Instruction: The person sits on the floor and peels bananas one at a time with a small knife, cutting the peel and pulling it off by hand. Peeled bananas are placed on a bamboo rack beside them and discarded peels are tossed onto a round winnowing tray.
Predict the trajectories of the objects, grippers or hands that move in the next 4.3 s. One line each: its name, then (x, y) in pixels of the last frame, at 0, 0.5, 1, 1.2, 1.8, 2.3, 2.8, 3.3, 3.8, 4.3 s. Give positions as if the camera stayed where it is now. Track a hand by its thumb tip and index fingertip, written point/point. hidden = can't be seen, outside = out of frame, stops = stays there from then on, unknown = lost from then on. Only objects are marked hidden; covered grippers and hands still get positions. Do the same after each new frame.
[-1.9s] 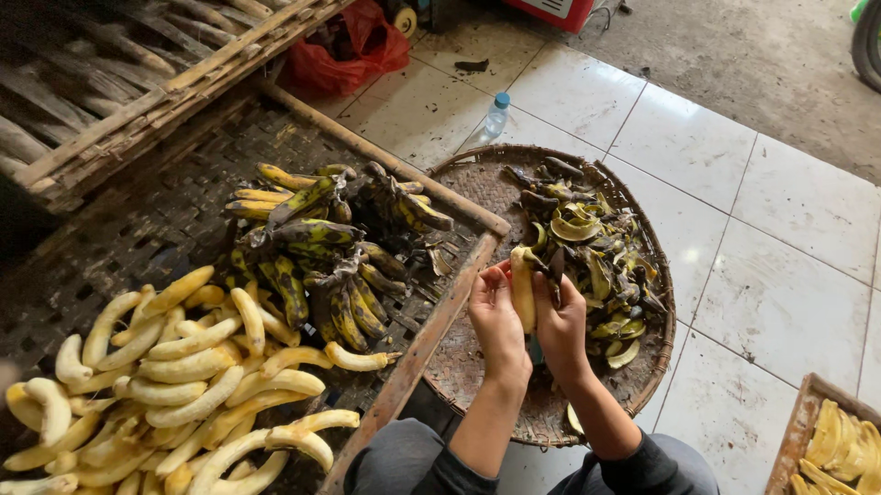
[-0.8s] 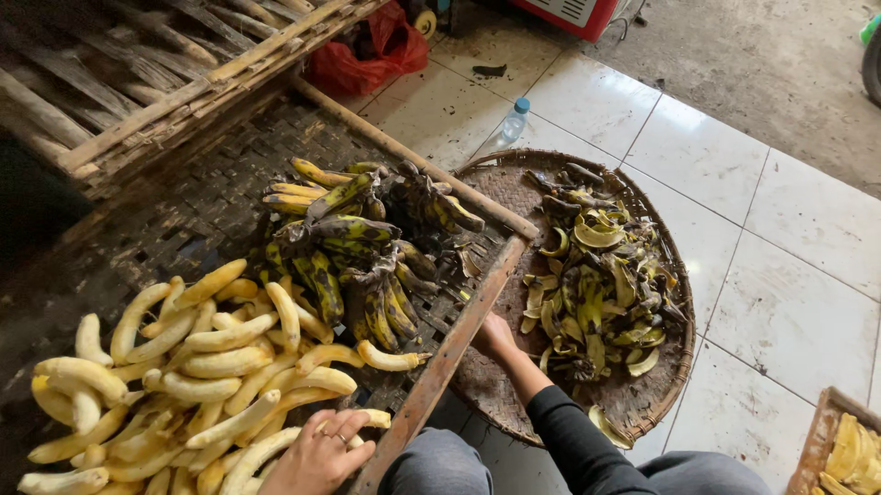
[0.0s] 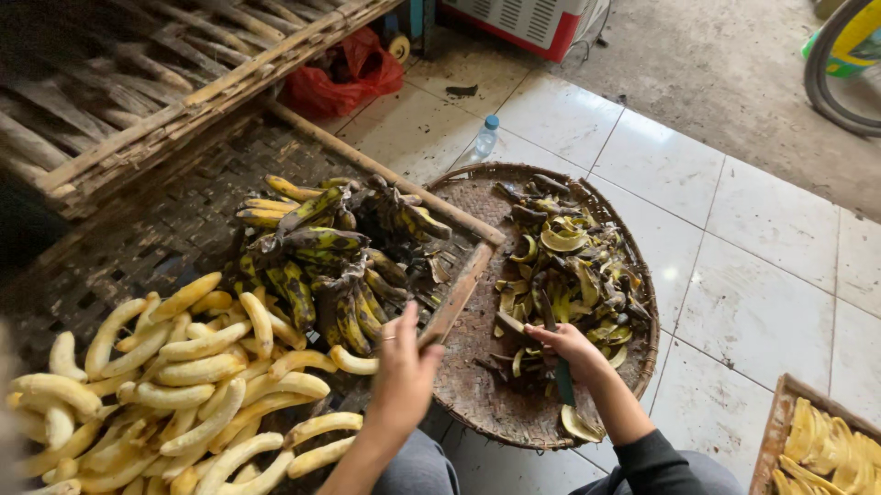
small knife with teal handle: (557, 355) (591, 314) (569, 320) (592, 322) (595, 310) (598, 299) (612, 268) (633, 286) (614, 262) (607, 260)
small dark-tipped banana: (518, 326) (546, 284) (537, 287) (547, 296) hidden hidden hidden hidden hidden hidden
thick yellow banana: hidden hidden hidden hidden hidden (550, 271) (571, 272) (583, 277) (552, 260) (566, 268)
left hand: (431, 348)/(403, 306) (548, 258)/(550, 259) (544, 261)/(544, 274) (550, 265)/(550, 284) (556, 255)/(544, 250) (579, 250)/(563, 246) (586, 261)/(581, 247) (596, 257)/(605, 239) (581, 247)/(577, 235) (583, 248)/(568, 232)
right hand: (519, 323)/(526, 336) (563, 303)/(561, 280) (543, 295)/(542, 295) (564, 285)/(560, 297) (502, 287)/(505, 289) (567, 283)/(570, 293) (608, 263)/(614, 242) (635, 252)/(624, 262) (597, 254)/(598, 244) (598, 248)/(594, 250)

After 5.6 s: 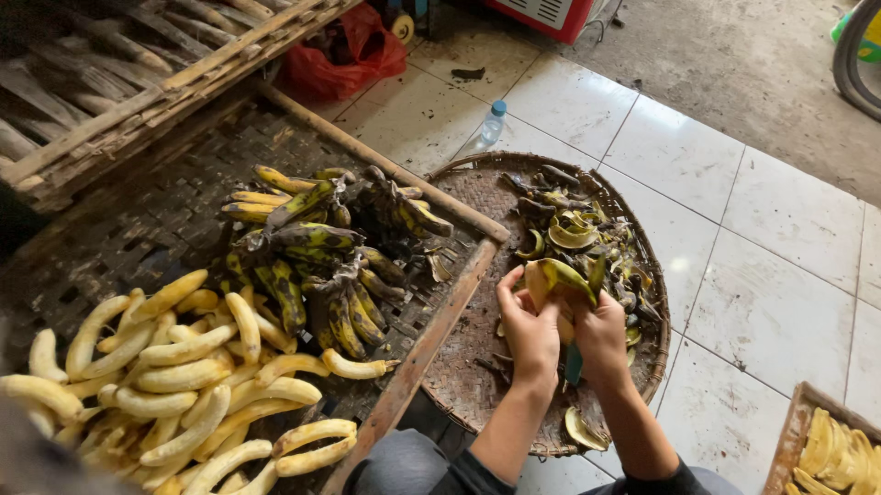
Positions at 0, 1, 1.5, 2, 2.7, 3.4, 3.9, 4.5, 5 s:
small knife with teal handle: (574, 351) (457, 344) (517, 326) (584, 304) (587, 313) (590, 322) (600, 284) (582, 288) (564, 319)
thick yellow banana: (548, 296) (206, 333) (134, 365) stops
short ripe banana: hidden hidden hidden (544, 261) (576, 268) (558, 251) (566, 256) (559, 256) (534, 293)
green-yellow banana peel: (573, 279) (599, 282) stops
left hand: (551, 285)/(519, 268) (222, 294)/(199, 304) (455, 265)/(449, 252) (564, 259)/(557, 250) (570, 271)/(568, 256) (567, 252)/(559, 235) (575, 254)/(573, 238) (559, 246)/(568, 238) (533, 275)/(517, 269)
right hand: (572, 288)/(560, 287) (432, 295)/(437, 295) (448, 292)/(460, 303) (572, 279)/(568, 278) (587, 264)/(590, 264) (583, 262)/(575, 299) (583, 263)/(583, 252) (575, 260)/(569, 258) (550, 278)/(548, 281)

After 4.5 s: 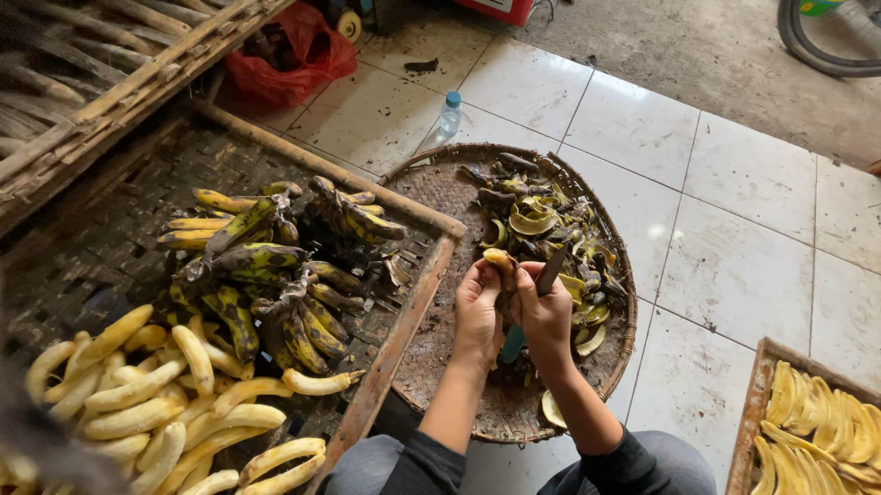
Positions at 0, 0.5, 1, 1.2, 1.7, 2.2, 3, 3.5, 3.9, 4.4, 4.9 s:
small knife with teal handle: (534, 302) (525, 334) (437, 282) (445, 278) (585, 298) (570, 290) (544, 278) (497, 246) (490, 264) (493, 259) (499, 259)
short ripe banana: (501, 267) (485, 308) hidden hidden hidden hidden hidden hidden hidden hidden hidden
small dark banana: hidden hidden hidden hidden (554, 256) (552, 232) (506, 253) hidden hidden hidden hidden
bunch of blackened yellow bananas: (304, 319) (304, 319) (304, 319) (304, 319) (304, 319) (304, 319) (304, 319) (360, 269) (371, 253) (405, 271) (412, 272)
left hand: (498, 255)/(508, 244) (478, 288)/(460, 282) (479, 250)/(464, 239) (475, 239)/(465, 229) (521, 223)/(527, 221) (553, 232)/(554, 213) (501, 230)/(483, 236) (385, 252)/(377, 217) (363, 198)/(366, 200) (453, 236)/(442, 215) (427, 247)/(426, 235)
right hand: (522, 269)/(516, 265) (504, 287)/(502, 290) (485, 257)/(467, 245) (485, 253)/(473, 243) (564, 246)/(547, 246) (561, 241)/(565, 218) (504, 241)/(509, 253) (471, 243)/(488, 219) (455, 227)/(453, 221) (459, 239)/(453, 210) (471, 229)/(457, 223)

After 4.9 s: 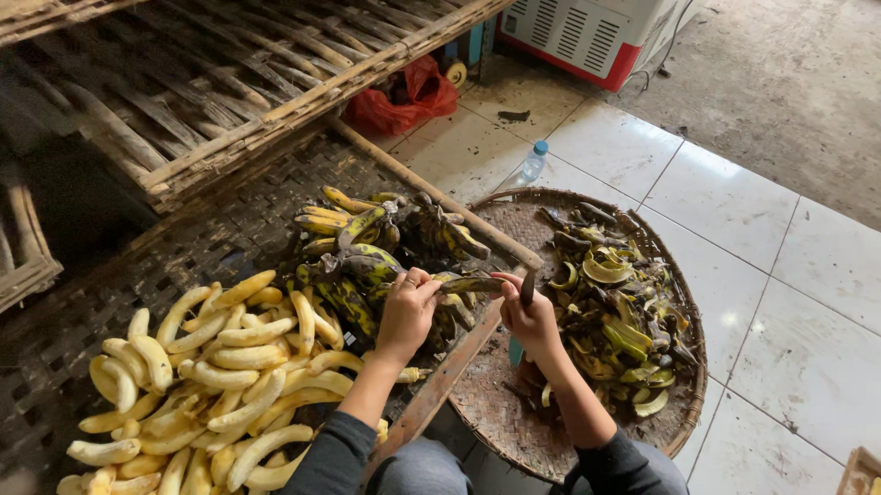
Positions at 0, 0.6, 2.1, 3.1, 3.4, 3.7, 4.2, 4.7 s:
small knife with teal handle: (523, 316) hidden (572, 298) (612, 326) (615, 327) (643, 325) hidden hidden
slender small banana: (468, 285) (453, 290) (532, 280) (579, 292) (576, 292) (500, 282) (542, 285) (356, 288)
left hand: (446, 287)/(447, 275) (453, 290)/(447, 282) (552, 287)/(547, 267) (584, 279)/(593, 277) (591, 279)/(579, 279) (506, 271)/(521, 264) (550, 275)/(554, 261) (381, 268)/(349, 251)
right hand: (498, 278)/(485, 268) (465, 291)/(458, 270) (590, 300)/(588, 297) (593, 295)/(592, 282) (604, 294)/(595, 290) (650, 287)/(630, 284) (567, 296)/(568, 291) (574, 299)/(579, 278)

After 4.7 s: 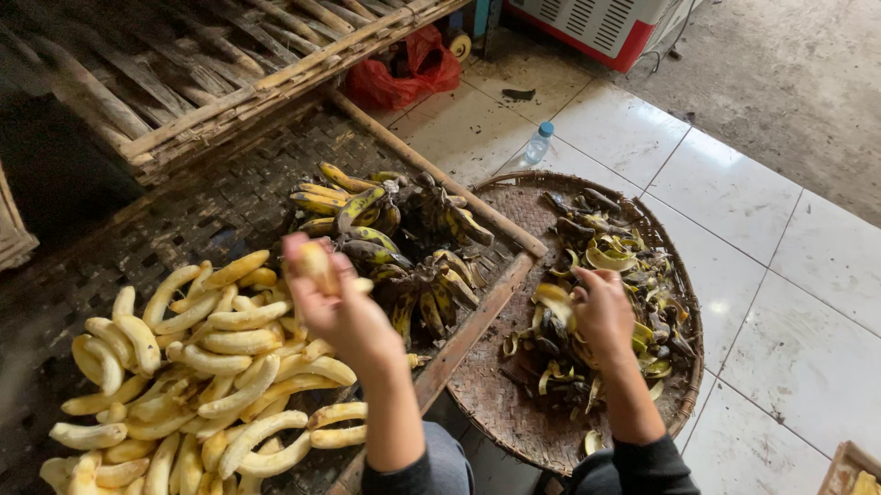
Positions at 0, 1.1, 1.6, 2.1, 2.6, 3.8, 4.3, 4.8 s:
small knife with teal handle: hidden (570, 300) (574, 278) (604, 352) (614, 356) (606, 317) (579, 309) (551, 302)
slender small banana: (326, 271) (107, 356) stops
small ripe banana: hidden (530, 271) (549, 274) (578, 295) (581, 280) (552, 268) (543, 271) (494, 269)
left hand: (345, 252)/(306, 230) (520, 286)/(513, 250) (554, 291)/(555, 264) (571, 304)/(579, 276) (603, 289)/(601, 257) (562, 261)/(562, 255) (560, 267)/(558, 245) (508, 256)/(492, 242)
right hand: (568, 290)/(575, 267) (543, 282)/(557, 262) (591, 266)/(594, 270) (592, 250)/(572, 274) (618, 275)/(591, 312) (625, 272)/(602, 279) (579, 276)/(584, 265) (522, 280)/(526, 271)

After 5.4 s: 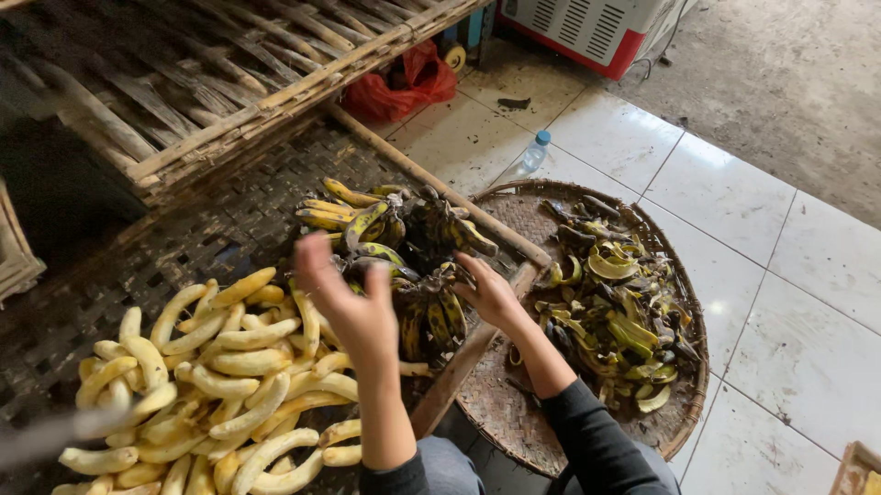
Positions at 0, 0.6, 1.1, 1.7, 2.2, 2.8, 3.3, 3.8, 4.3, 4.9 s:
small knife with teal handle: (548, 318) (535, 326) (546, 328) (613, 324) hidden hidden (581, 312) hidden hidden (622, 317)
dark green-yellow banana: hidden hidden (516, 286) (547, 289) (564, 264) (566, 275) (550, 270) (551, 317) (588, 283) (597, 291)
bunch of blackened yellow bananas: (434, 305) (449, 303) (459, 310) (450, 308) stops
left hand: (382, 262)/(315, 231) (462, 280)/(456, 268) (487, 288)/(495, 276) (538, 258)/(551, 266) (570, 274)/(577, 263) (559, 267)/(568, 245) (553, 263)/(553, 245) (567, 310)/(563, 297) (591, 281)/(581, 283) (629, 288)/(611, 290)
right hand: (440, 278)/(443, 240) (455, 302)/(456, 267) (501, 273)/(492, 250) (571, 302)/(597, 277) (572, 303)/(577, 295) (581, 302)/(598, 267) (576, 292)/(580, 286) (656, 268)/(658, 270) (598, 272)/(598, 273) (622, 269)/(606, 279)

